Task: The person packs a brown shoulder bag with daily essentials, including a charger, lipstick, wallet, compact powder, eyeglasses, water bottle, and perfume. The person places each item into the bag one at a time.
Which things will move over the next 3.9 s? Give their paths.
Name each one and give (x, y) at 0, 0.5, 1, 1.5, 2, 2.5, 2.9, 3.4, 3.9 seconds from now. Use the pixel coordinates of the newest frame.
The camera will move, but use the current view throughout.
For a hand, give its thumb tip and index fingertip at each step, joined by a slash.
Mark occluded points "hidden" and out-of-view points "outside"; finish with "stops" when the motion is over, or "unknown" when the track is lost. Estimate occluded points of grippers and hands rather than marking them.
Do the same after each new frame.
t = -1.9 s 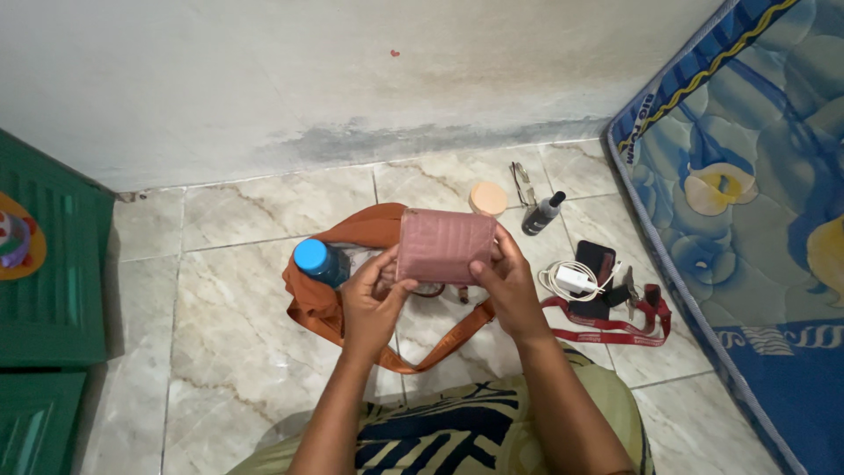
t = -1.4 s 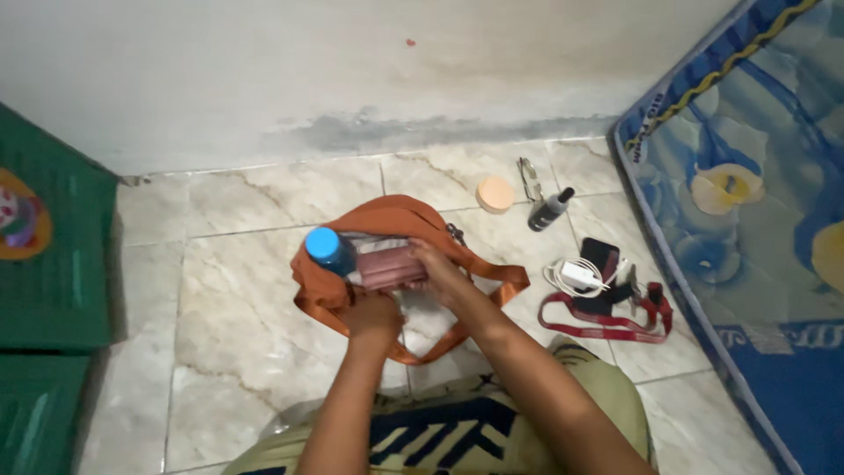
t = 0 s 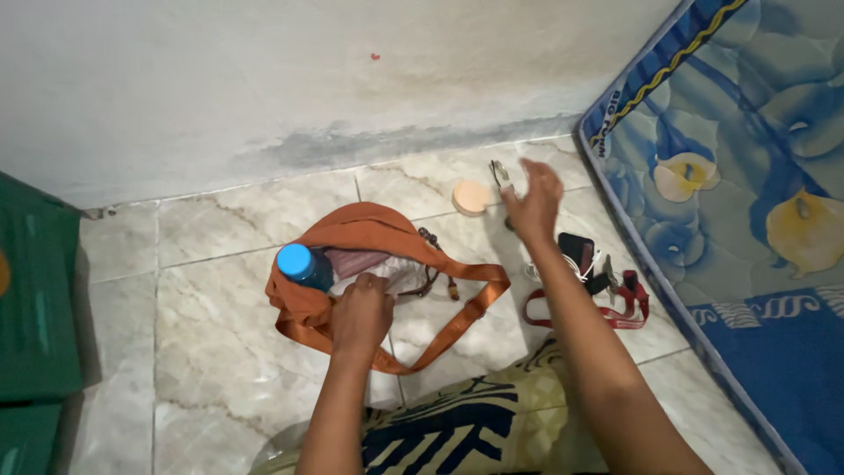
black perfume bottle: (512, 222) (510, 218) (497, 266) (544, 276) (532, 259) (522, 251) (520, 263) (535, 260) (526, 257)
left hand: (392, 299)/(385, 289) (410, 282)/(412, 268) (444, 274)/(425, 238) (445, 276)/(423, 235) (440, 282)/(416, 242) (437, 273)/(415, 231) (426, 270)/(416, 236) (446, 287)/(425, 237) (437, 283)/(419, 237)
right hand: (503, 193)/(520, 162) (515, 222)/(544, 200) (502, 267)/(531, 225) (523, 260)/(547, 224) (531, 255)/(547, 214) (536, 248)/(544, 210) (517, 259)/(542, 210) (532, 251)/(548, 207) (528, 248)/(541, 209)

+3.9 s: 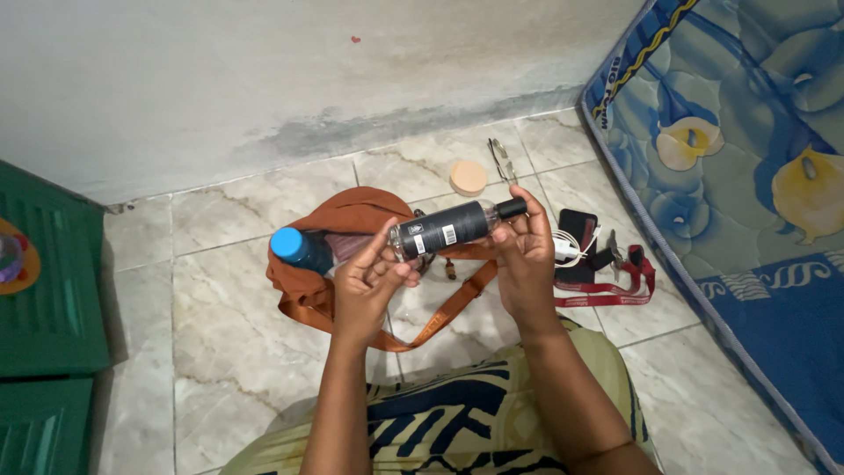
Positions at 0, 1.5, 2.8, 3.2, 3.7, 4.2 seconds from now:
black perfume bottle: (452, 227) (447, 227) (414, 237) (366, 217) (370, 207) (373, 206)
left hand: (408, 264)/(391, 220) (402, 258)/(389, 219) (405, 301)/(385, 289) (387, 298)/(372, 290) (379, 282)/(358, 276) (380, 285)/(354, 278)
right hand: (496, 226)/(512, 186) (494, 225)/(507, 187) (418, 251)/(446, 203) (370, 227)/(359, 193) (373, 217)/(362, 192) (374, 210)/(366, 171)

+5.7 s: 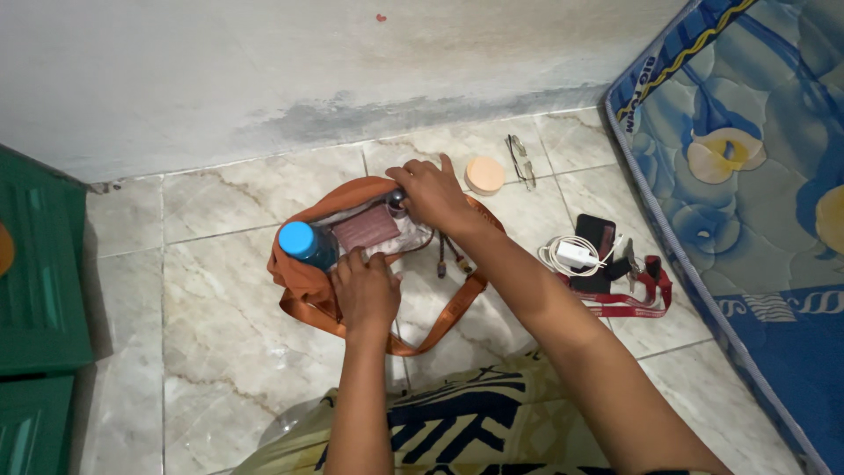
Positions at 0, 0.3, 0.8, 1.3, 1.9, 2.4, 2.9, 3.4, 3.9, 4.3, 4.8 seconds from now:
round peach powder compact: (484, 175) (484, 175) (484, 175) (484, 175) (474, 179) (482, 187) (452, 236) (453, 227) stops
left hand: (399, 277)/(381, 259) (400, 278)/(383, 259) (397, 279)/(382, 257) (395, 286)/(384, 273) (400, 264)/(395, 257) (418, 246)/(409, 220) (446, 254)/(418, 207) (443, 255)/(411, 200) stops
right hand: (407, 205)/(389, 173) (403, 215)/(384, 183) (392, 235)/(383, 225) (353, 225)/(340, 209) (470, 188)/(472, 155) (480, 211)/(486, 163) (476, 266)/(500, 210) (470, 259)/(487, 205) (474, 253)/(490, 204) (474, 255)/(491, 205) (475, 255)/(497, 208)

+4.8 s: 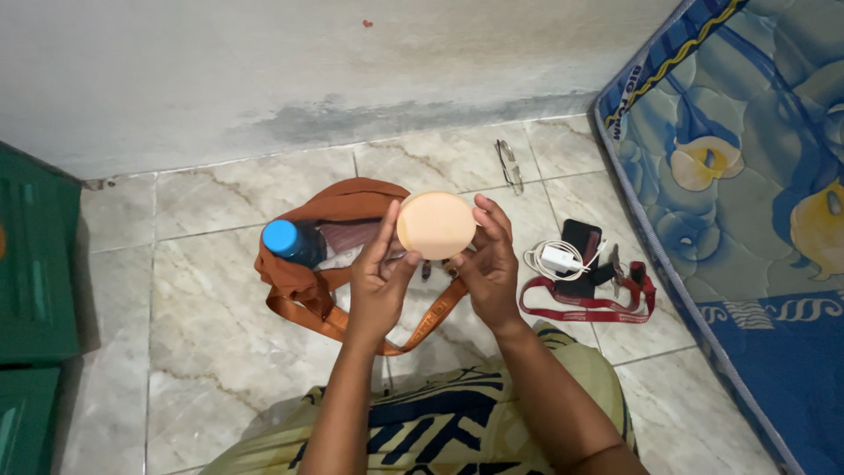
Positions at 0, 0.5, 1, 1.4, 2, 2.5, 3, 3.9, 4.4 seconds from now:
round peach powder compact: (437, 224) (439, 228) (441, 229) (440, 233) (423, 231) (422, 234) (415, 235) (323, 229) (323, 235)
left hand: (420, 253)/(395, 203) (425, 258)/(400, 207) (421, 257)/(402, 208) (423, 254)/(405, 214) (408, 251)/(393, 209) (418, 256)/(395, 207) (407, 252)/(394, 218) (371, 290)/(360, 276) (398, 262)/(381, 242)
right hand: (454, 255)/(474, 210) (445, 264)/(471, 211) (453, 248)/(458, 221) (478, 240)/(447, 241) (442, 270)/(450, 231) (450, 269)/(473, 211) (444, 247)/(450, 207) (337, 231)/(349, 221) (499, 239)/(507, 219)

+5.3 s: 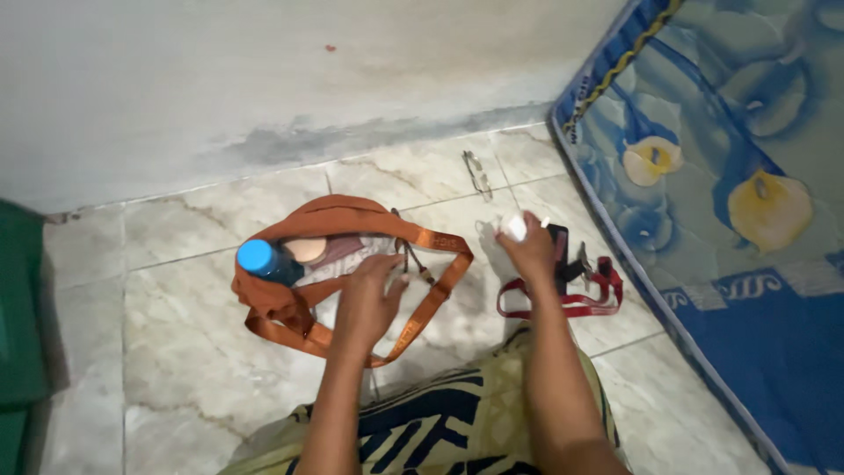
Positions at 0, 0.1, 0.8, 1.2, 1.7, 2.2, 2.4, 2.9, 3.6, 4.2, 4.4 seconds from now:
white charger with coiled cable: (516, 230) (501, 216) (404, 244) (391, 240) (400, 238) (404, 235) (399, 237) (370, 238) (409, 266) (410, 252) (390, 252)
left hand: (406, 274)/(400, 255) (416, 278)/(412, 256) (411, 270)/(390, 223) (410, 272)/(385, 224) (425, 284)/(384, 217) (417, 272)/(381, 218) (415, 273)/(387, 225) (376, 261)/(343, 221) (389, 269)/(403, 236) (393, 264)/(396, 240) (357, 251)/(385, 250)
right hand: (491, 234)/(521, 211) (496, 221)/(507, 205) (436, 256)/(424, 227) (416, 268)/(409, 233) (423, 262)/(417, 228) (422, 263)/(434, 223) (418, 272)/(445, 229) (413, 281)/(433, 245) (413, 297)/(444, 213) (424, 264)/(438, 220) (421, 270)/(423, 223)

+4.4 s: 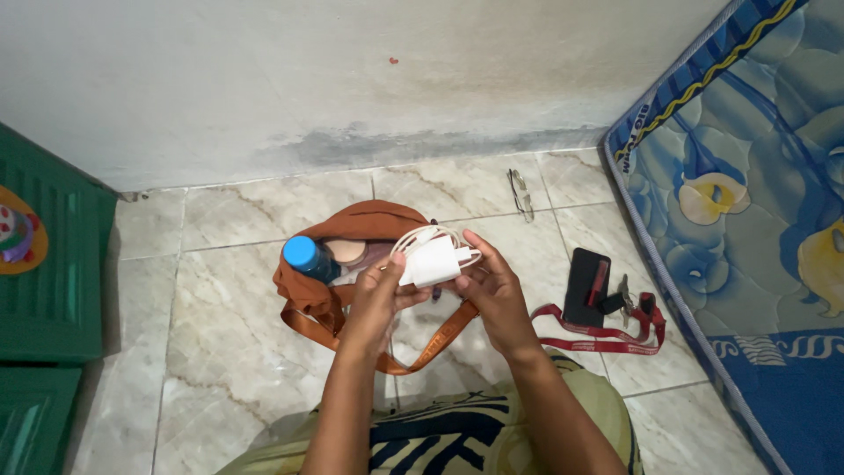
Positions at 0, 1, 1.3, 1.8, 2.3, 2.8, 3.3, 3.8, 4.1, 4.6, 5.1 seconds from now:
white charger with coiled cable: (431, 259) (454, 261) (457, 255) (390, 254) (376, 227) (355, 225) (373, 234) stops
thin-framed eyeglasses: (521, 194) (521, 194) (521, 194) (521, 194) (521, 194) (521, 194) (521, 194) (526, 188) (517, 197) (475, 256) (437, 249)
left hand: (398, 254)/(424, 256) (381, 252)/(410, 269) (415, 291)/(424, 290) (392, 310)/(379, 294) (410, 309)/(386, 300) (405, 313)/(387, 288) (406, 305)/(393, 281) (438, 281)/(438, 261) (431, 268)/(435, 253) (450, 263)/(439, 233) (407, 271)/(396, 231)
right hand: (458, 280)/(464, 234) (473, 261)/(466, 241) (486, 254)/(469, 236) (396, 248)/(405, 235) (379, 233)/(390, 210) (362, 229)/(371, 208) (421, 250)/(417, 234) (527, 212)/(546, 192) (534, 213)/(530, 210) (520, 269)/(509, 246) (474, 266)/(474, 233)

